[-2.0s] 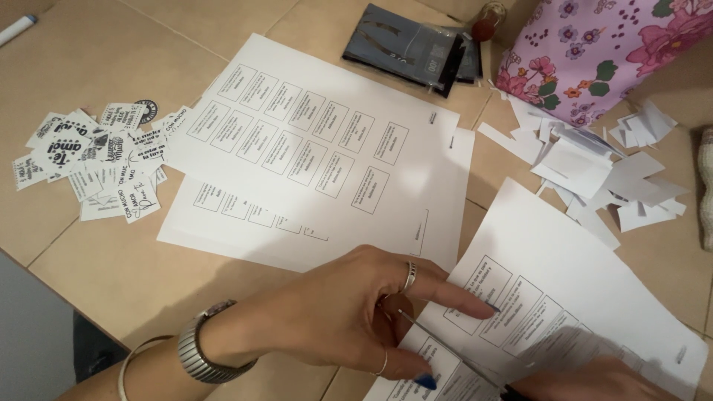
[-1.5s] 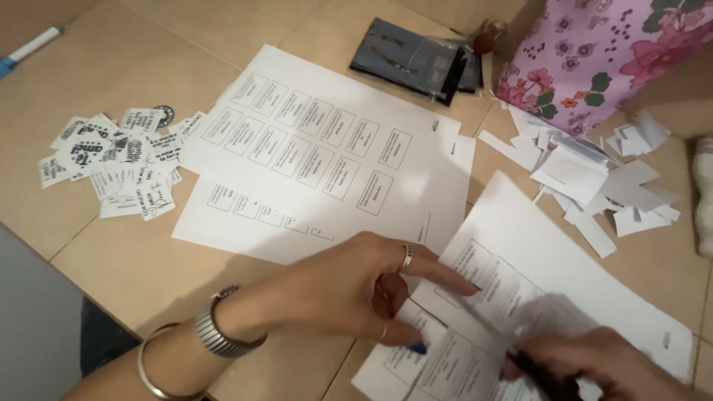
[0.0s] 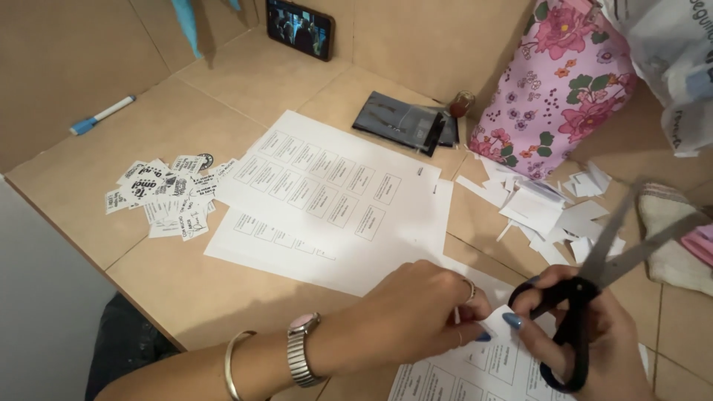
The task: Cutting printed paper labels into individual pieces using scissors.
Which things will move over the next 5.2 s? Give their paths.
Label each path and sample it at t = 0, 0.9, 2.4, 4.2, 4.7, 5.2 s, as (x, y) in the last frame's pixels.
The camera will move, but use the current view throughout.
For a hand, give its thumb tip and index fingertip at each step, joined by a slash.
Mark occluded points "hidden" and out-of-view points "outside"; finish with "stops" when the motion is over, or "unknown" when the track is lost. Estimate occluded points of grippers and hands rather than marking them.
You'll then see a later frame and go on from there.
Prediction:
black-handled scissors: (585, 284) (495, 336) (504, 349) hidden hidden (483, 328)
small printed paper label: (498, 329) (442, 248) (459, 278) (461, 277) (434, 236) (418, 250)
left hand: (480, 333)/(465, 335) (430, 247)/(413, 216) (452, 278)/(431, 255) (451, 275)/(430, 242) (425, 232)/(423, 220) (404, 234)/(423, 209)
right hand: (519, 322)/(541, 285) (467, 392)/(473, 349) (494, 374)/(482, 365) unknown

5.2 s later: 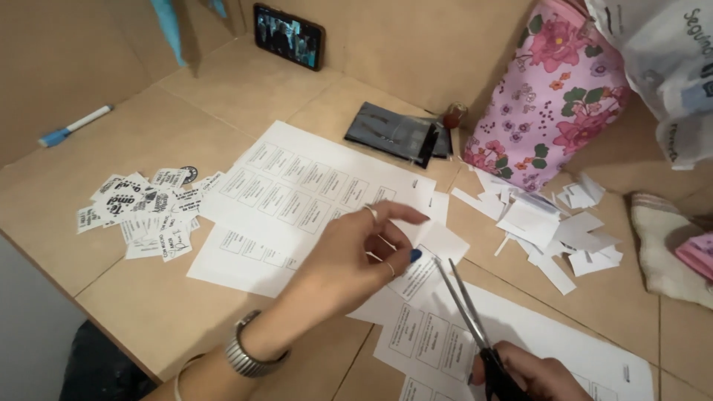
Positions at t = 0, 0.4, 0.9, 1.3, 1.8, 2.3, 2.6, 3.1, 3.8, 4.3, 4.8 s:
black-handled scissors: (486, 351) (486, 355) (489, 354) (493, 367) (496, 377) (495, 378) (492, 380) stops
small printed paper label: (419, 273) (406, 280) (405, 281) (413, 324) (429, 342) (438, 352) stops
left hand: (404, 256)/(423, 229) (402, 258)/(397, 221) (393, 268)/(440, 261) (412, 322)/(447, 294) (423, 338)/(465, 314) (428, 353)/(473, 326) (428, 352)/(474, 326) (429, 354)/(473, 330) stops
right hand: (473, 387)/(475, 388) (481, 400)/(474, 389) outside/(476, 387) outside/(486, 397) outside outside outside outside outside stops

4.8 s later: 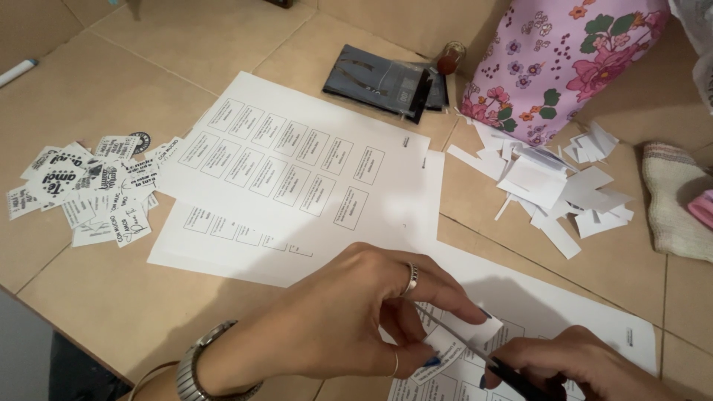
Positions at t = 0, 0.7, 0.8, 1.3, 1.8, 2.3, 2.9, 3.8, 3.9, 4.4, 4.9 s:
black-handled scissors: (492, 364) (492, 361) (495, 357) outside outside (485, 329) (484, 317) (560, 303) (561, 305) (498, 347) hidden
small printed paper label: (439, 351) (438, 353) (437, 336) (521, 218) (451, 219) (347, 246) (345, 244) (471, 338) (472, 329) (442, 307) (448, 313)
blank white paper scrap: hidden (471, 322) (472, 303) (571, 168) hidden hidden hidden hidden hidden hidden hidden
left hand: (423, 351)/(478, 326) (423, 350)/(479, 319) (427, 342)/(476, 297) (524, 212)/(563, 160) (450, 204)/(467, 180) (336, 254)/(317, 221) (330, 256)/(301, 227) (476, 375)/(479, 319) (488, 350)/(497, 295) (449, 299)/(430, 288) (452, 303)/(433, 275)
right hand: outside/(486, 389) outside/(486, 384) outside/(483, 376) outside outside (470, 372)/(461, 348) (470, 356)/(458, 340) (494, 344)/(512, 307) (493, 340)/(511, 308) (488, 357)/(471, 360) unknown

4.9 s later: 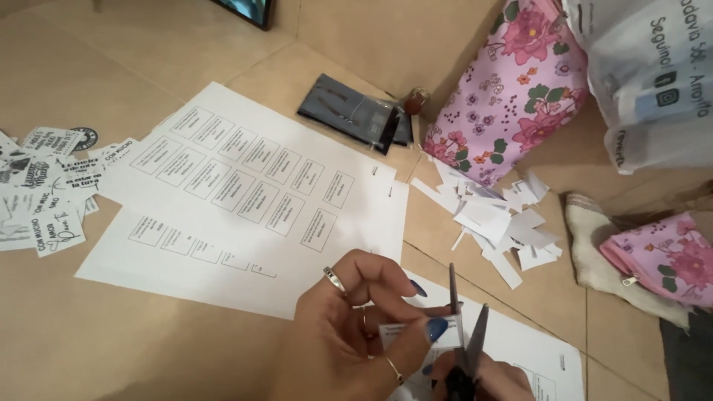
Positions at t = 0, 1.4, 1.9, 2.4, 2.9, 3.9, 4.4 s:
black-handled scissors: hidden (461, 360) (456, 358) (452, 354) (486, 318) (525, 333) (486, 335)
small printed paper label: (423, 333) (426, 338) (424, 337) (423, 335) (421, 323) (444, 349) (414, 298)
left hand: (428, 323)/(410, 295) (433, 328)/(407, 310) (434, 327)/(408, 309) (426, 326)/(404, 310) (423, 316)/(401, 298) (433, 357)/(425, 342) (412, 308)/(392, 276)

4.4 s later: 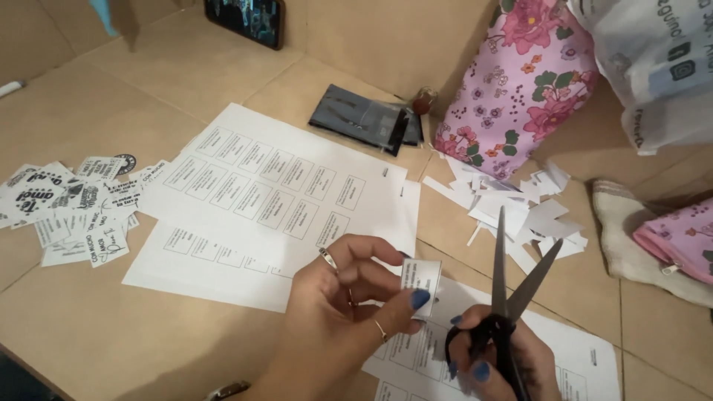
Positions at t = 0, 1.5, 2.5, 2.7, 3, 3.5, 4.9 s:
black-handled scissors: (501, 324) (476, 354) stops
small printed paper label: (420, 287) (427, 294) (446, 300) stops
left hand: (417, 297)/(399, 268) (427, 306)/(408, 284) (446, 318)/(425, 299) (446, 319)/(426, 297) (441, 316)/(421, 299) (444, 316)/(424, 298) (448, 318)/(424, 300)
right hand: (475, 360)/(462, 323) (447, 365)/(442, 352) (445, 384)/(448, 351) (445, 382)/(448, 349) (445, 386)/(442, 347) (442, 380)/(445, 345) (439, 376)/(445, 355)

